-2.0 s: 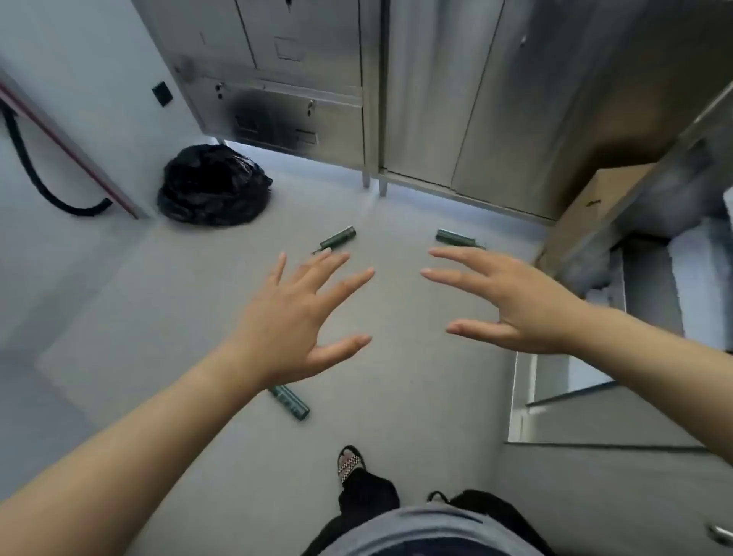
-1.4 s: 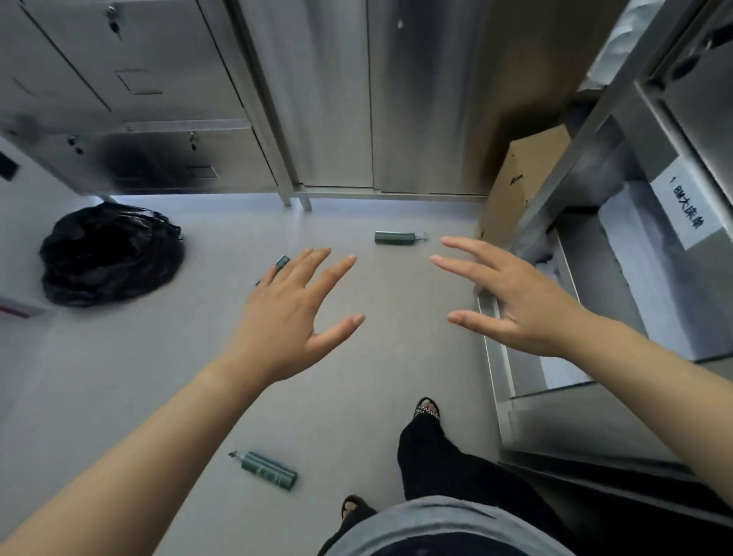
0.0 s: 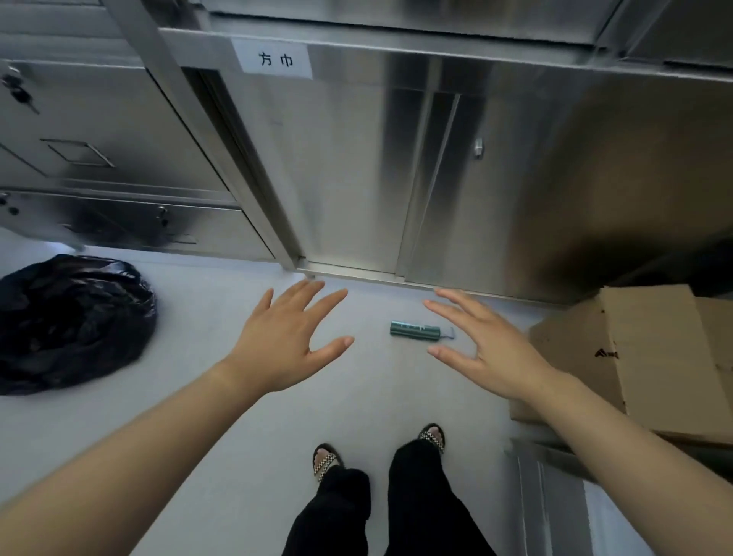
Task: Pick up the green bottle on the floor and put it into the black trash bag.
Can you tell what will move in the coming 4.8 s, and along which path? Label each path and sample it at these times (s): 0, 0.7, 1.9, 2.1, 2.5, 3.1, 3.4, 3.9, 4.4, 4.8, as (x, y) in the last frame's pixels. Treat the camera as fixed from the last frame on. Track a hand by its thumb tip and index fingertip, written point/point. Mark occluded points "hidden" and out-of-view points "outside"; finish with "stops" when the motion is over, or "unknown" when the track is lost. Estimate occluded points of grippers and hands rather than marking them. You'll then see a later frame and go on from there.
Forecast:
green pump bottle: (417, 331) (417, 331) (395, 340) (390, 338) (355, 321) (318, 354) (326, 355) (344, 357) (340, 345) (323, 329)
green pump bottle: (264, 366) (264, 366) (264, 366) (264, 366) (264, 366) (262, 366) (280, 368) (303, 370) (292, 355) (252, 333)
left hand: (347, 334)/(342, 285) (353, 315)/(347, 299) (366, 353)/(363, 337) (357, 341)/(353, 325) (311, 323)/(307, 307) (274, 367)/(267, 352) (290, 368)/(286, 351) (311, 369)/(303, 348) (301, 349)/(290, 329) (269, 325)/(241, 289)
right hand: (432, 346)/(421, 298) (391, 315)/(393, 298) (394, 347)/(395, 327) (384, 341)/(387, 320) (348, 324)/(349, 303) (312, 356)/(315, 336) (320, 357)/(323, 336) (337, 357)/(343, 338) (333, 345)/(339, 323) (310, 332)/(319, 291)

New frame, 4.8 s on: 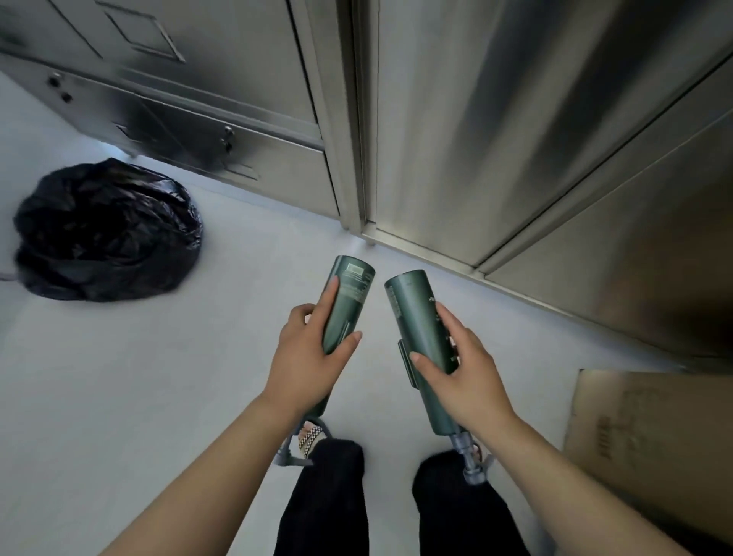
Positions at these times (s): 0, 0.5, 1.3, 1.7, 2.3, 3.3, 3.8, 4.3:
green pump bottle: (429, 353) (381, 303) (219, 221) (120, 222) (54, 203) (64, 171) (135, 265) (131, 240)
green pump bottle: (333, 335) outside outside outside outside outside outside outside
left hand: (358, 331)/(332, 273) (107, 320)/(9, 211) outside outside outside outside outside outside
right hand: (413, 355)/(437, 300) (214, 356)/(260, 244) outside outside outside outside outside outside/(10, 187)

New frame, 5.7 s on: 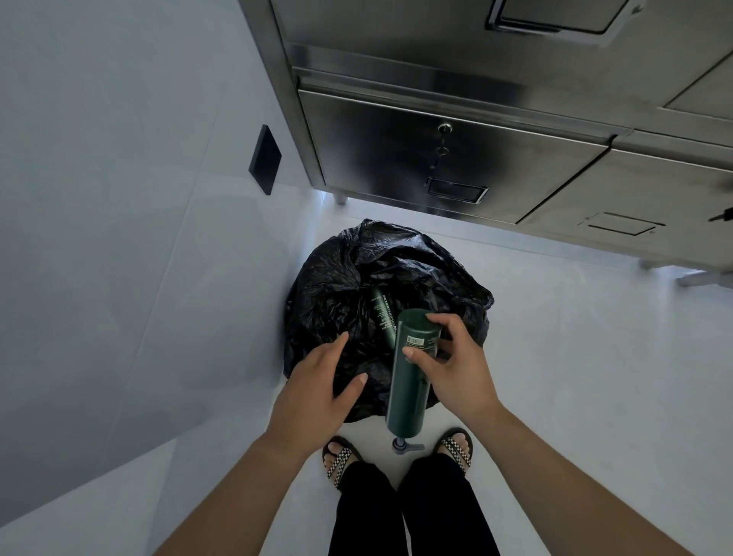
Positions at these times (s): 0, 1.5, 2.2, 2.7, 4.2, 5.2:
green pump bottle: (412, 373) (356, 324) stops

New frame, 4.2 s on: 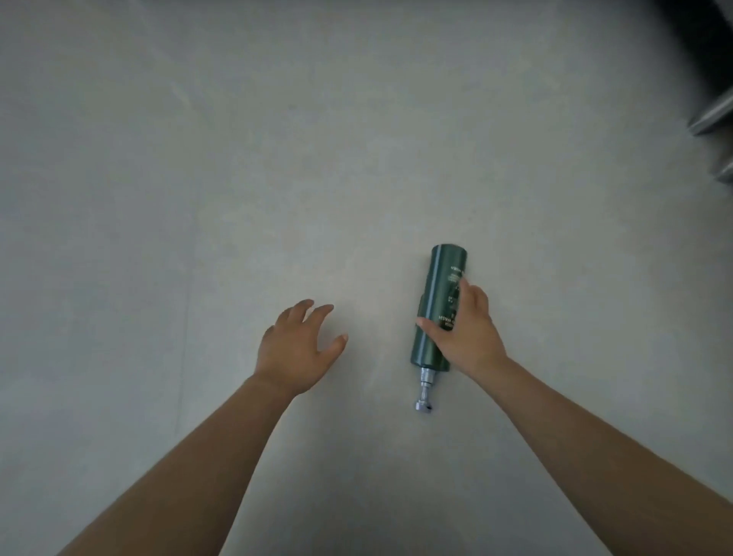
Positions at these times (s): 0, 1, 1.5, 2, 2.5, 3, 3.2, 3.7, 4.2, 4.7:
green pump bottle: (440, 307) (234, 290) hidden hidden hidden hidden hidden hidden outside outside
left hand: (341, 332)/(327, 302) (115, 396)/(73, 347) unknown
right hand: (418, 318)/(458, 275) (225, 342)/(233, 250) unknown

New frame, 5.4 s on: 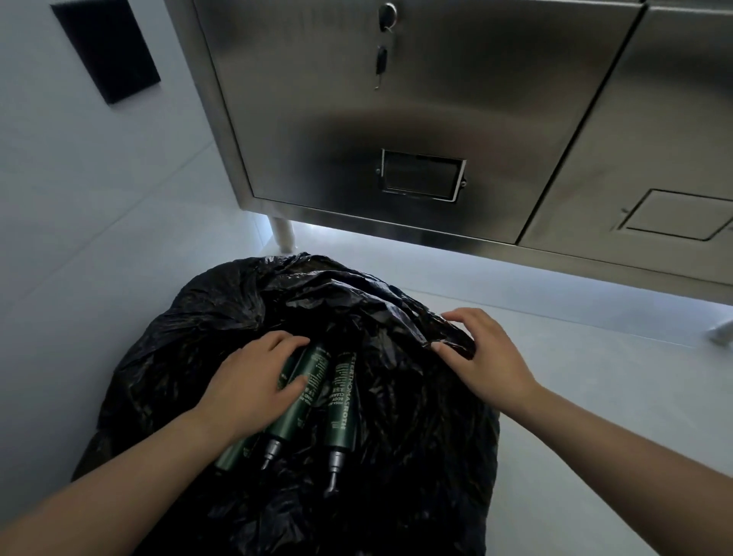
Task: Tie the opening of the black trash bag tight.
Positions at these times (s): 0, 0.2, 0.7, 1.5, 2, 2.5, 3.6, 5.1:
black trash bag: (304, 413) (299, 413) (301, 413) (302, 420) (287, 412) (275, 424) (312, 443) (312, 446)
left hand: (310, 372)/(309, 331) (339, 374)/(338, 332) (392, 363)/(389, 319) (329, 338)/(324, 344) (257, 345)/(247, 353) (252, 336)/(245, 345) (286, 497)/(290, 463) (350, 480)/(349, 474)
right hand: (431, 344)/(439, 316) (449, 364)/(467, 331) (426, 347)/(427, 327) (346, 343)/(348, 303) (231, 405)/(258, 340) (258, 370)/(250, 352) (363, 347)/(359, 341) (410, 328)/(406, 324)

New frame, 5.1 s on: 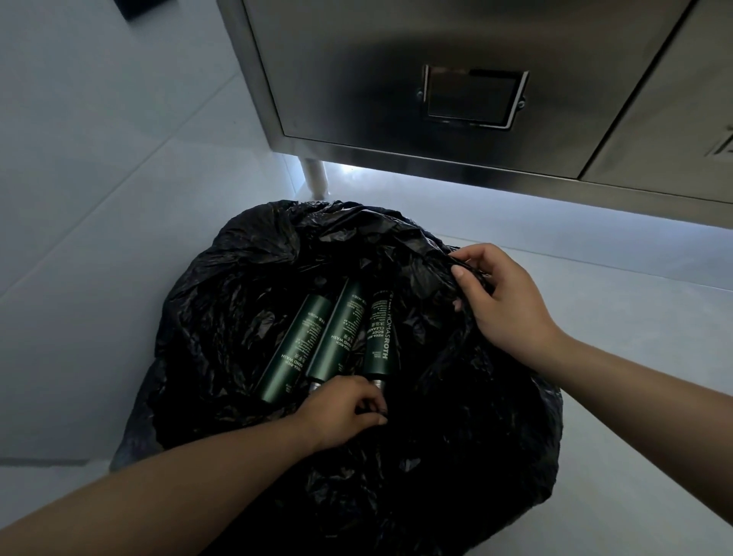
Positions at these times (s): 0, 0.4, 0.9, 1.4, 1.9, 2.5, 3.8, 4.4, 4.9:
black trash bag: (349, 384) (352, 372) (353, 361) (357, 345) (406, 268) (338, 297) (343, 313) (345, 312) (352, 307)
left hand: (386, 417)/(385, 411) (313, 335)/(315, 320) (300, 265)/(296, 242) (284, 255)/(282, 253) (389, 81)/(383, 80) (318, 173)/(312, 170) (343, 176)/(340, 170) (341, 172)/(340, 175) (330, 172)/(326, 174)
right hand: (453, 266)/(449, 261) (437, 262)/(433, 256) (419, 268)/(414, 261) (416, 266)/(411, 258) (522, 30)/(527, 8) (381, 154)/(375, 149) (342, 185)/(337, 158) (360, 165)/(358, 163) (362, 142)/(361, 146)

